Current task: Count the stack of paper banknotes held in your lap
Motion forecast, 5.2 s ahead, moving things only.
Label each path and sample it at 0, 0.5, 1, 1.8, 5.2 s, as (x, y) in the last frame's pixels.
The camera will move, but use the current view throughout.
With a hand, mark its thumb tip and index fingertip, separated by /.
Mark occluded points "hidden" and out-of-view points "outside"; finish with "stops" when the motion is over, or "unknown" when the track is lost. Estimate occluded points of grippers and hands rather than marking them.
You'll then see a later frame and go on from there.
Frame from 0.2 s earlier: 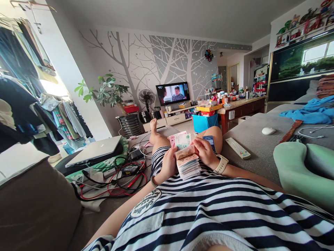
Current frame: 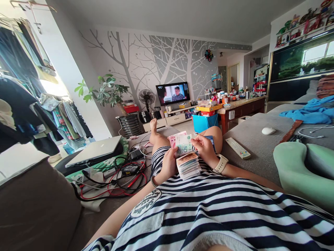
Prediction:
left hand: (178, 147)/(178, 150) (177, 149)/(179, 152) (176, 155)/(181, 153) unknown

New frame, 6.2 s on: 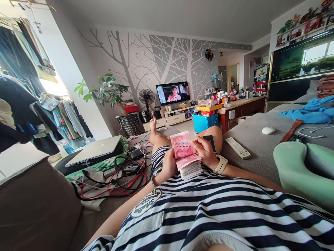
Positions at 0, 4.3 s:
left hand: (176, 153)/(180, 155) (176, 145)/(177, 149)

